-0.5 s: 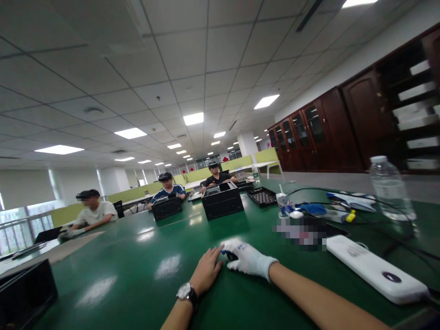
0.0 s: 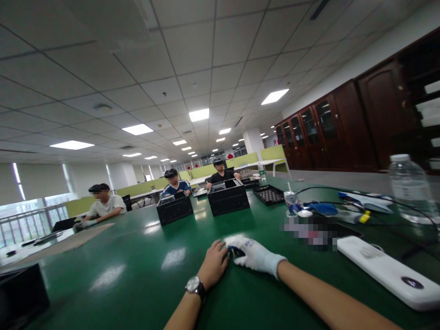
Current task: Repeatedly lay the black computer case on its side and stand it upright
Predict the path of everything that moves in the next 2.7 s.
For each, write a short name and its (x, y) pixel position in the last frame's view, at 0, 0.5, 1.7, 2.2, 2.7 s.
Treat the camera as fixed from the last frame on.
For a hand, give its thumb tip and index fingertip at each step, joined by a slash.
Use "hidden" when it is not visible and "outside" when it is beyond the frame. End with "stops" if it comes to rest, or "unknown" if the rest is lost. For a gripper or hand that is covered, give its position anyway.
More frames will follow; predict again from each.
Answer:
black open computer case: (175, 208) (175, 208) (165, 211) hidden hidden
left hand: (227, 260)/(230, 251) (211, 249)/(217, 241) (170, 212)/(162, 216) unknown

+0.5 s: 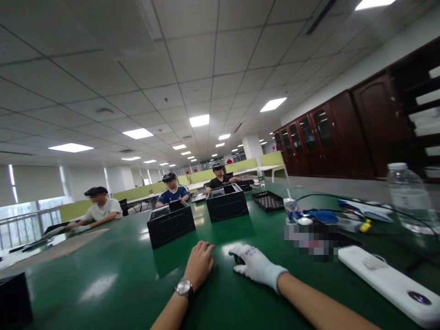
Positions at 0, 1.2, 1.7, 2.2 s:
black open computer case: (171, 224) (161, 215) hidden hidden
left hand: (209, 256)/(214, 247) (167, 216)/(158, 220) unknown
right hand: (236, 269)/(229, 251) (223, 244)/(217, 231) (221, 191)/(222, 186) (218, 198)/(220, 198)

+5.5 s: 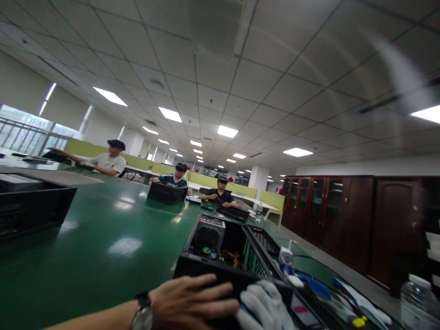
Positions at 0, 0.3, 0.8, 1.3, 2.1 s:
black open computer case: (230, 266) (216, 227) (218, 221) (218, 221) (221, 219)
left hand: (197, 311)/(225, 309) (210, 257)/(215, 254) (206, 270)/(207, 272) (210, 260)/(210, 259) (227, 215)/(218, 217)
right hand: (239, 296)/(225, 288) (228, 252)/(224, 246) (228, 263)/(226, 260) (226, 271)/(223, 267) (237, 277)/(232, 272)

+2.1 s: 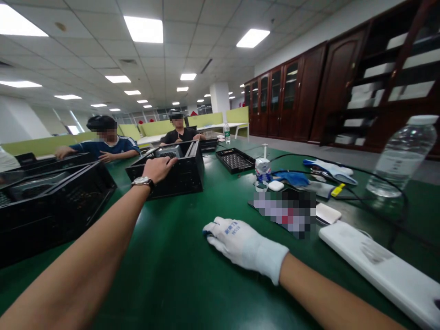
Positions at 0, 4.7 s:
black open computer case: (168, 171) (111, 325)
left hand: (177, 159)/(168, 167) outside

